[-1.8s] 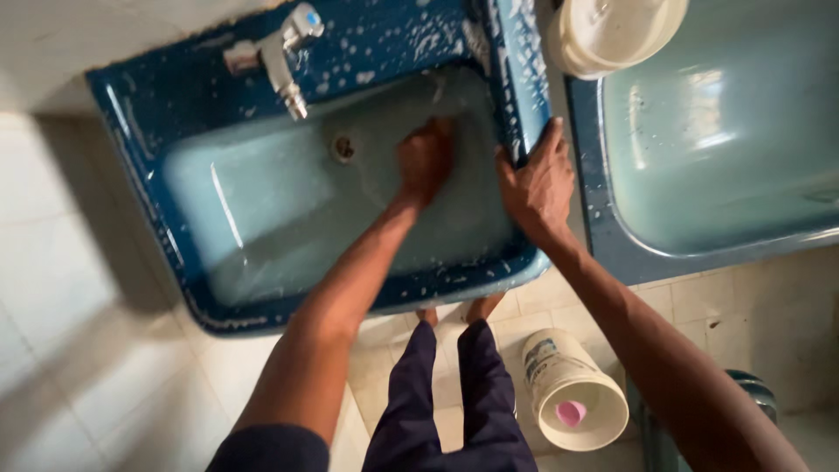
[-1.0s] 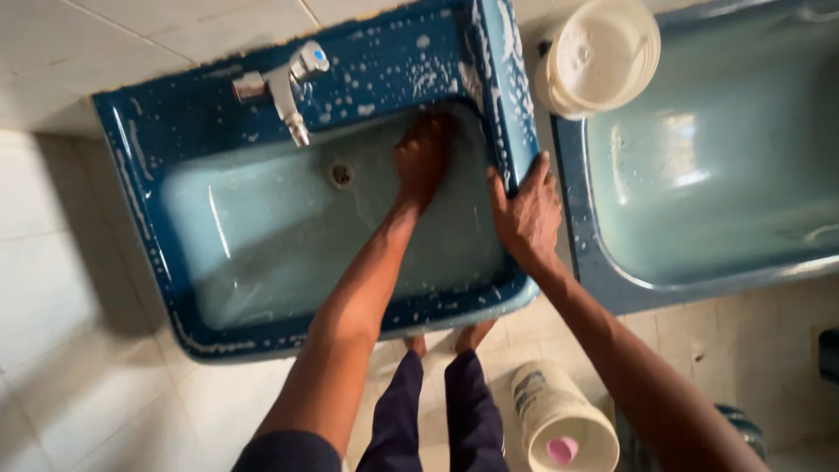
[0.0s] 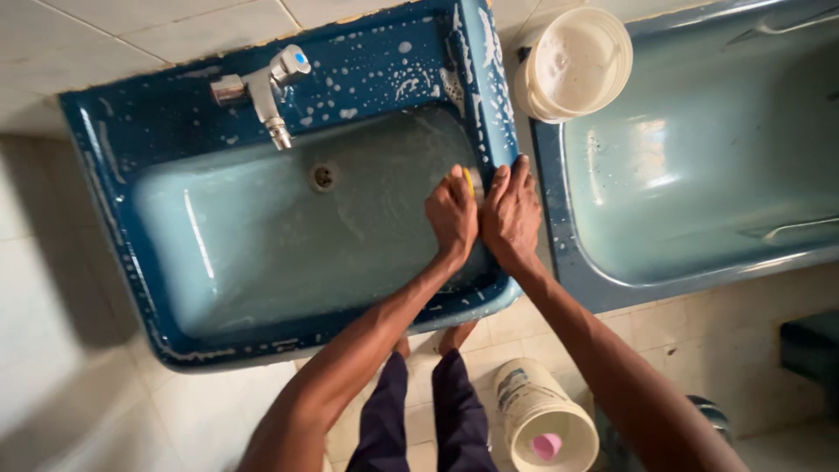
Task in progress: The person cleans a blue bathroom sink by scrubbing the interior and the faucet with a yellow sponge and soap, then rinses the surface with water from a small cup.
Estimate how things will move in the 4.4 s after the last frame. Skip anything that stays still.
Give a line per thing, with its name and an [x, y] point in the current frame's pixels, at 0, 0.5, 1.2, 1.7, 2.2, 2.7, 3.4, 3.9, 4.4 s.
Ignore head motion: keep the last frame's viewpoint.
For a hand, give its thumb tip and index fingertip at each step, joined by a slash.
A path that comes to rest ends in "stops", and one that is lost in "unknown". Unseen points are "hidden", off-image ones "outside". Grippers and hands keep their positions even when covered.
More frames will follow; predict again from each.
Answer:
yellow scrubbing sponge: [469, 182] [448, 136] [449, 132] [469, 153] [474, 232] [479, 254] [471, 262] hidden hidden
left hand: [458, 156]/[463, 173] [446, 133]/[450, 146] [443, 121]/[452, 145] [456, 142]/[462, 163] [471, 214]/[463, 230] [466, 223]/[467, 242] [481, 247]/[473, 251] [468, 231]/[456, 245] [455, 240]/[446, 245]
right hand: [503, 170]/[522, 157] [506, 172]/[523, 164] [504, 168]/[527, 158] [503, 161]/[527, 153] [502, 166]/[527, 156] [498, 163]/[525, 154] [488, 162]/[524, 148] [468, 179]/[525, 151] [479, 242]/[521, 213]

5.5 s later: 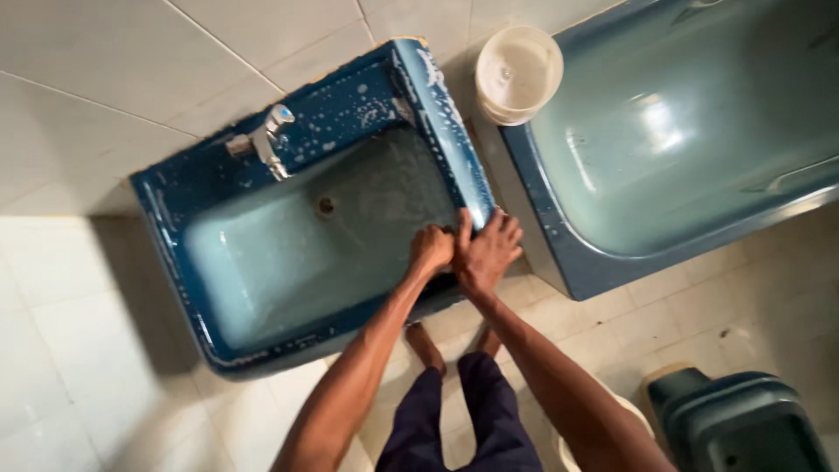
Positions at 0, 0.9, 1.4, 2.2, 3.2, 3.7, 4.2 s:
yellow scrubbing sponge: hidden [393, 162] [409, 202] [427, 226] [394, 199] stops
left hand: [448, 229]/[441, 238] [398, 161]/[392, 166] [411, 204]/[404, 198] [432, 228]/[429, 227] [406, 199]/[397, 197] [394, 202]/[387, 207] [396, 196]/[390, 205]
right hand: [464, 214]/[496, 209] [454, 222]/[495, 189] [455, 218]/[490, 194] [455, 218]/[494, 188] [451, 217]/[486, 186] [449, 220]/[482, 191] [449, 210]/[482, 181]

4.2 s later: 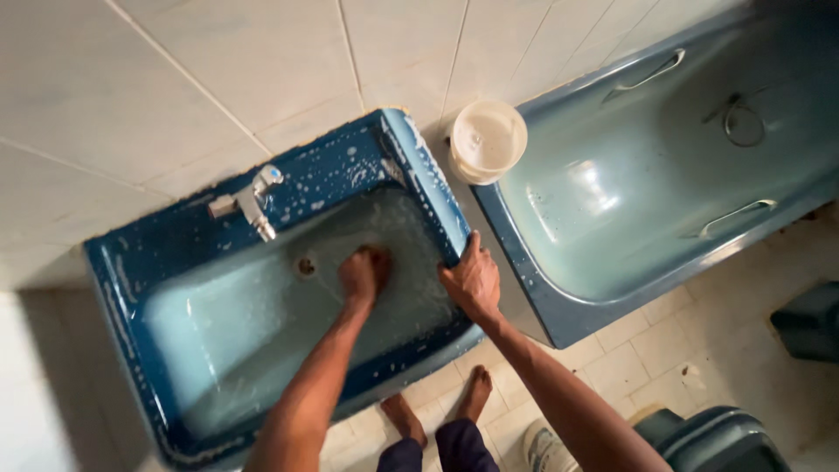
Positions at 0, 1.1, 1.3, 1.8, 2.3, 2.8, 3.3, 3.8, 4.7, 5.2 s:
yellow scrubbing sponge: [376, 256] [411, 265] [387, 258] [377, 249] [386, 237] [395, 237] [412, 254] [405, 309] [427, 315] [433, 336]
left hand: [384, 256]/[377, 265] [415, 268]/[408, 265] [398, 257]/[387, 260] [382, 250]/[376, 258] [390, 241]/[388, 246] [405, 240]/[399, 249] [415, 250]/[411, 259] [412, 305]/[404, 309] [434, 303]/[423, 314] [436, 319]/[423, 334]
right hand: [443, 265]/[472, 236] [441, 267]/[476, 236] [441, 270]/[476, 237] [442, 268]/[477, 234] [450, 270]/[480, 238] [448, 271]/[477, 241] [447, 275]/[483, 235] [460, 290]/[497, 269] [488, 296]/[486, 290] [489, 295]/[486, 292]

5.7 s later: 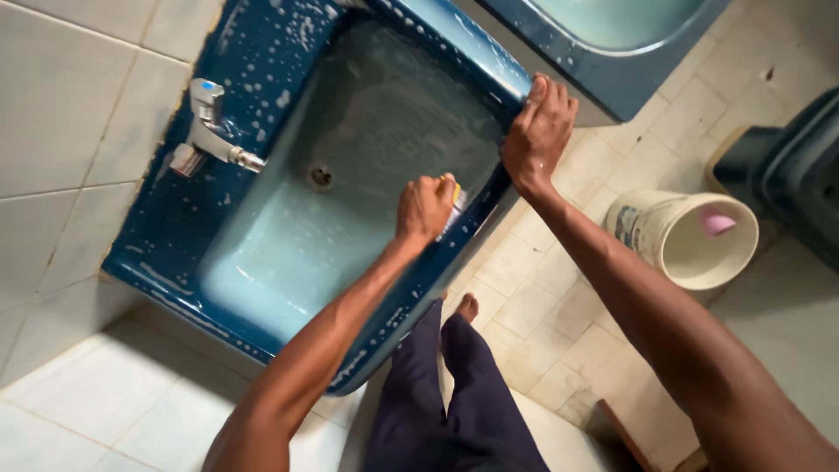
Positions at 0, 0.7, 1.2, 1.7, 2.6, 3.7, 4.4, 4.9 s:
yellow scrubbing sponge: [456, 201] [474, 171] [453, 207] [417, 250] [411, 257] [443, 211] [393, 254] [403, 234]
left hand: [452, 174]/[446, 198] [467, 151]/[462, 171] [450, 189]/[447, 208] [418, 229]/[414, 240] [409, 232]/[407, 246] [434, 193]/[430, 208] [392, 237]/[392, 252] [398, 221]/[397, 241]
right hand: [542, 83]/[531, 85] [509, 141]/[548, 89] [503, 139]/[476, 145] [476, 189]/[480, 190] [481, 173]/[482, 175] [475, 172]/[480, 174] [478, 154]/[480, 156] [477, 148]/[473, 151]

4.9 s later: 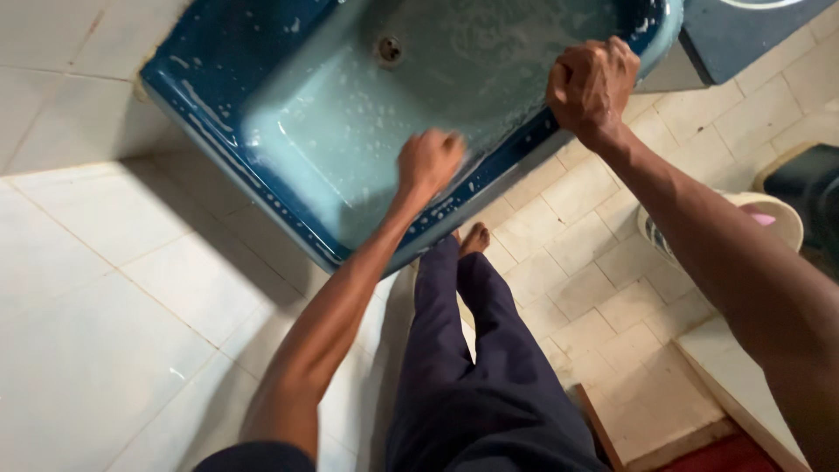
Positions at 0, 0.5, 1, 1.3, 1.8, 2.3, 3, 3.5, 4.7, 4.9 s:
yellow scrubbing sponge: [458, 152] [446, 177] [416, 196] [379, 198] [334, 164] [331, 199] [315, 172] [316, 182] [277, 154] [240, 109]
left hand: [458, 135]/[448, 160] [445, 149]/[436, 164] [406, 177]/[401, 191] [376, 188]/[376, 210] [362, 170]/[344, 162] [273, 209]/[272, 207] [269, 215]/[276, 209] [275, 218]/[281, 210] [292, 187]/[235, 197] [301, 192]/[247, 196]
right hand: [577, 66]/[570, 70] [573, 63]/[577, 62] [574, 55]/[578, 53] [549, 46]/[565, 59] [355, 155]/[352, 148] [307, 177]/[322, 175] [305, 151]/[330, 158] [296, 153]/[326, 168] [256, 124]/[290, 143] [234, 85]/[267, 115]

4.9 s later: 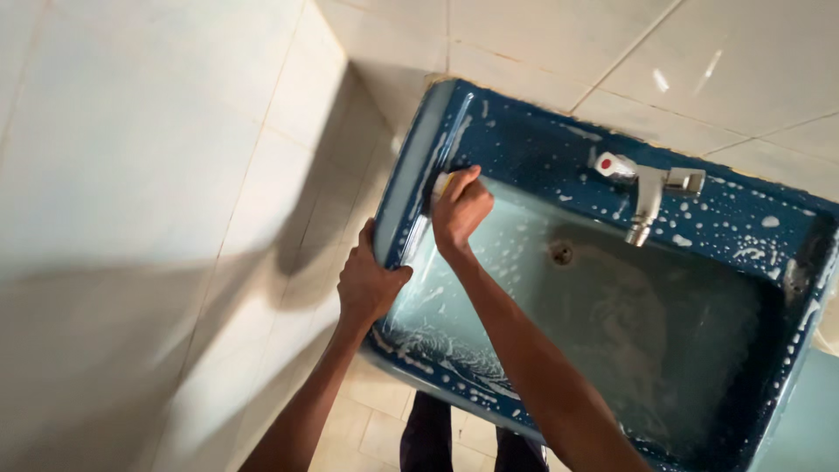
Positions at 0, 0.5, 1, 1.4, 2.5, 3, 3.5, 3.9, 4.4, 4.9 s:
yellow scrubbing sponge: [444, 184] [445, 181] [438, 201] [433, 201] [451, 217] [453, 237] [438, 294] [441, 290] [483, 255] [509, 251]
left hand: [405, 273]/[365, 220] [409, 263]/[368, 213] [402, 267]/[360, 215] [403, 265]/[361, 214] [404, 255]/[359, 219] [405, 260]/[359, 215] [399, 258]/[357, 209] [403, 242]/[360, 199] [403, 235]/[363, 189] [398, 237]/[360, 188]
right hand: [466, 175]/[450, 206] [461, 171]/[448, 191] [451, 182]/[445, 206] [455, 184]/[441, 214] [452, 211]/[461, 224] [452, 228]/[461, 231] [441, 276]/[444, 275] [438, 264]/[447, 270] [476, 245]/[482, 254] [502, 239]/[505, 246]

